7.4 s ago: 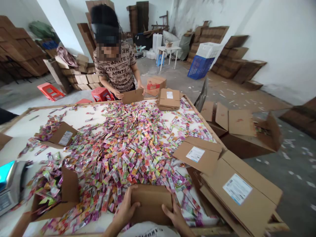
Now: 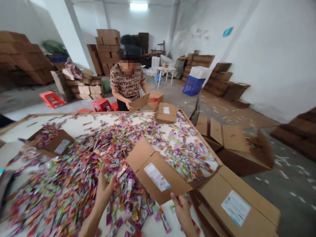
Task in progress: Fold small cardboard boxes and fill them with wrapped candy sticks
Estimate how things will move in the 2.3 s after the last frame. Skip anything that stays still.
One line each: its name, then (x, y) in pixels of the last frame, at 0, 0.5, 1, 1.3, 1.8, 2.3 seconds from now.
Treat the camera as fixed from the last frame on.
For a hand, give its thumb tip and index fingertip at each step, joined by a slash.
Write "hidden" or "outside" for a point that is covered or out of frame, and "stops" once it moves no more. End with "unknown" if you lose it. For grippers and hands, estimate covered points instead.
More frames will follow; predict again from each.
small cardboard box with white label: (157, 174) (139, 213) (136, 230) (137, 225) (135, 217) (135, 225)
left hand: (114, 174)/(107, 166) (108, 193)/(111, 185) (122, 223)/(118, 201) (122, 224)/(119, 203) outside/(120, 216) (124, 218)/(121, 203)
right hand: (171, 191)/(172, 199) (161, 215)/(151, 197) (157, 213)/(156, 201) (149, 222)/(150, 204) (155, 215)/(149, 213) unknown

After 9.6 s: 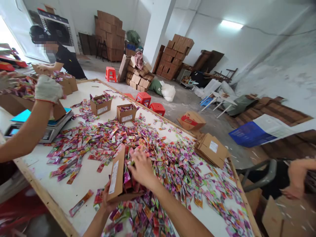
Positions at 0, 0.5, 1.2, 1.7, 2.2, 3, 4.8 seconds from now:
small cardboard box with white label: (122, 176) (95, 169) (88, 166) (86, 169) (86, 169) hidden hidden
left hand: (114, 183)/(117, 182) (74, 181)/(82, 176) (88, 172)/(92, 166) (64, 196)/(66, 185) (71, 193)/(70, 182) outside outside/(169, 232)
right hand: (129, 170)/(130, 154) (88, 172)/(95, 158) (114, 214)/(118, 188) (115, 192)/(114, 188) (114, 176)/(118, 171) outside outside

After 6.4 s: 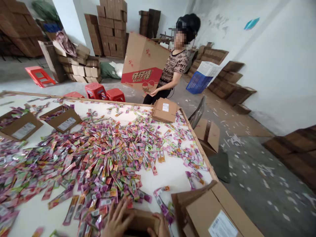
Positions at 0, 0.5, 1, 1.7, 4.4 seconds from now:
small cardboard box with white label: (140, 224) outside outside (47, 215) (36, 210)

